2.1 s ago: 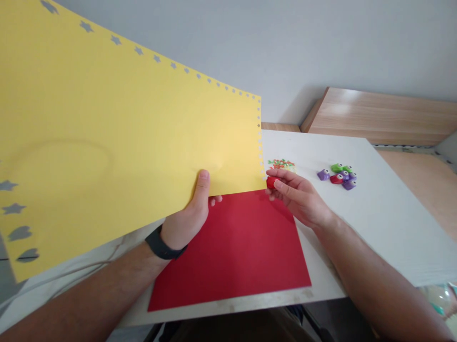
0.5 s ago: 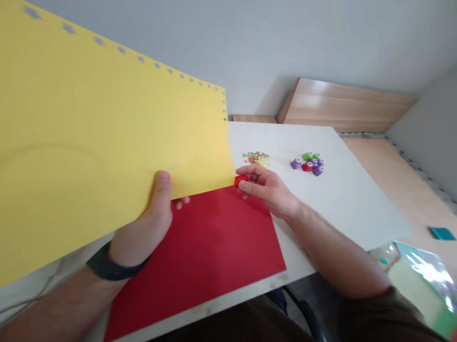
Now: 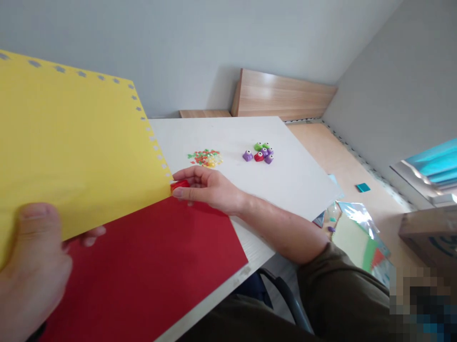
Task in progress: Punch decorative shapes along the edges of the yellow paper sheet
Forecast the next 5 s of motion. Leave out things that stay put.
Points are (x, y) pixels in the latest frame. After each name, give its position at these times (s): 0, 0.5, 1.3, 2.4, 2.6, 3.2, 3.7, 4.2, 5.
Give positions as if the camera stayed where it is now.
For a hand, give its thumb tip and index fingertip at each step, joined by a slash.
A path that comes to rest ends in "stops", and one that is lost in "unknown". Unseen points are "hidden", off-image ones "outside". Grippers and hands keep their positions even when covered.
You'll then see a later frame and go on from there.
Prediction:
right hand: (170, 201)/(177, 181) (181, 194)/(183, 182) (181, 201)/(181, 189) (180, 204)/(181, 192) (178, 207)/(180, 194) (178, 206)/(180, 195) (177, 206)/(180, 194) (176, 205)/(183, 197) (174, 204)/(185, 195)

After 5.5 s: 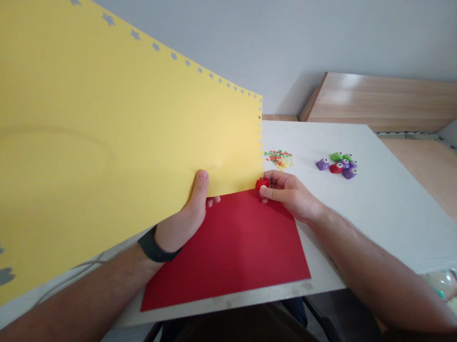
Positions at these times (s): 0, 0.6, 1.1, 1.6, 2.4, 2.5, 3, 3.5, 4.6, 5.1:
yellow paper sheet: (134, 135) (132, 134) (131, 136) (129, 136) (127, 134) (127, 134) (128, 135) (136, 137) (146, 143) (167, 135)
red craft punch: (262, 184) (264, 183) (265, 184) (265, 182) (269, 180) (271, 181) (277, 182) (282, 183) (267, 196) (263, 199)
left hand: (212, 173)/(215, 199) (209, 170)/(214, 199) (210, 170)/(214, 199) (206, 168)/(214, 197) (204, 168)/(214, 193) (203, 168)/(213, 191) (202, 168)/(213, 191) (211, 172)/(216, 191) unknown
right hand: (258, 190)/(259, 183) (264, 188)/(260, 180) (266, 189)/(260, 179) (267, 187)/(262, 177) (272, 185)/(265, 174) (273, 184)/(265, 175) (268, 183)/(268, 181) (273, 183)/(274, 183) (249, 194)/(251, 198) (244, 200)/(247, 202)

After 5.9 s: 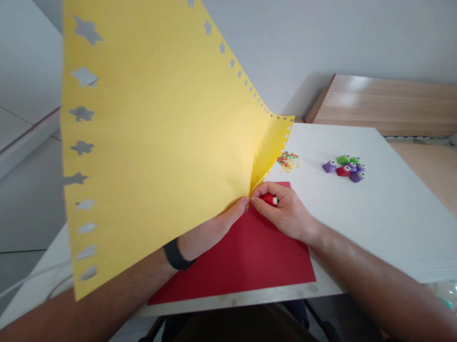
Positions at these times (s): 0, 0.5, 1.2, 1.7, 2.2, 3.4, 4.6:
yellow paper sheet: (171, 133) (182, 139) (164, 140) (149, 141) (142, 140) outside (82, 118)
red craft punch: (270, 199) (267, 202) (305, 169) (309, 167) (317, 165) (319, 170) (319, 170)
red craft punch: hidden hidden hidden hidden hidden (185, 146) (261, 179)
left hand: (245, 203)/(244, 181) (242, 205)/(242, 192) unknown
right hand: (252, 200)/(254, 203) (251, 203)/(251, 206) (294, 166)/(291, 166) (297, 163)/(296, 165) (311, 165)/(312, 156) (236, 173)/(236, 156) (267, 175)/(268, 162)

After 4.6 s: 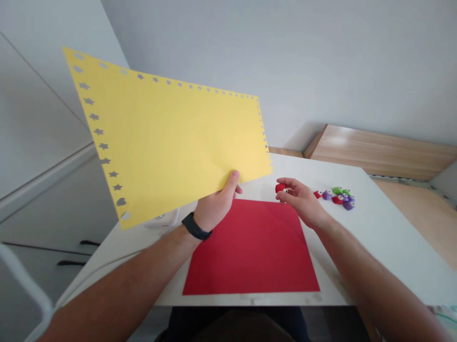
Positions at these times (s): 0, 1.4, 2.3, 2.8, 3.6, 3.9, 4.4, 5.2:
yellow paper sheet: (179, 143) (257, 207) (255, 238) stops
red craft punch: (280, 189) (325, 195) (310, 207) (308, 192) (307, 187) (308, 185) (307, 185) (303, 187)
left hand: (238, 172)/(239, 194) (230, 164)/(245, 188) (253, 183)/(253, 179) stops
right hand: (278, 192)/(278, 183) (311, 181)/(312, 188) (292, 193)/(297, 204) (300, 196)/(297, 188) (303, 185)/(299, 182) (304, 184)/(300, 182) (304, 184)/(301, 180) (298, 187)/(295, 183)

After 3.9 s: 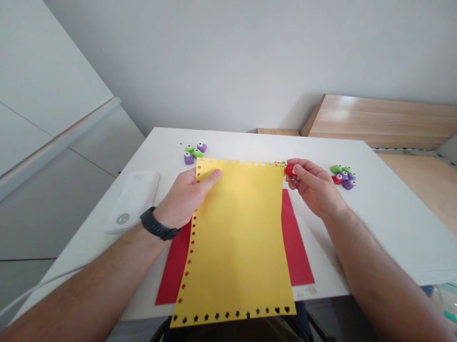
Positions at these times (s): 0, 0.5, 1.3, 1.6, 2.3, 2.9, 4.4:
red craft punch: (290, 170) (290, 170) (285, 174) (283, 176) (282, 177) stops
left hand: (224, 171)/(228, 166) (224, 169)/(228, 165) (226, 171)/(229, 167) (225, 171)/(230, 168) (229, 174)/(233, 169) (231, 176)/(234, 169) (223, 174)/(219, 167)
right hand: (293, 166)/(290, 164) (294, 166)/(291, 162) (287, 171)/(284, 166) (281, 178)/(280, 171) (280, 180)/(281, 171) (280, 180)/(282, 171) (278, 182)/(297, 180)

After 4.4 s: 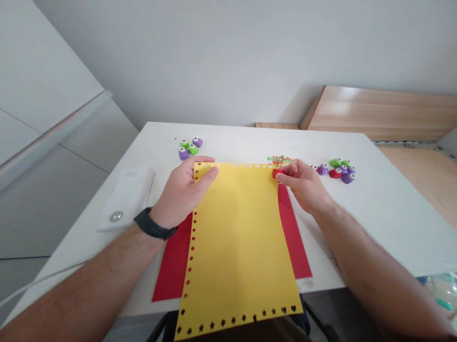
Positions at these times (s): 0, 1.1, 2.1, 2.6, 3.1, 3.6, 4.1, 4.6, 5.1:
yellow paper sheet: (239, 236) (236, 248) (236, 253) (237, 249) (236, 251) (237, 255) (237, 261) stops
red craft punch: (278, 174) (274, 176) (271, 178) (276, 174) (276, 172) (283, 168) (287, 169) (292, 167) (293, 163)
left hand: (218, 169)/(214, 162) (279, 186)/(265, 179) (276, 190)/(266, 179) (262, 180)/(257, 171) (244, 175)/(247, 175) (237, 180)/(243, 175) (238, 182)/(244, 178) stops
right hand: (276, 177)/(295, 175) (267, 183)/(287, 179) (269, 185)/(286, 181) (270, 178)/(287, 175) (274, 173)/(282, 169) (282, 171)/(286, 163) (288, 170)/(284, 161) (293, 162)/(288, 161) (299, 150)/(290, 164)

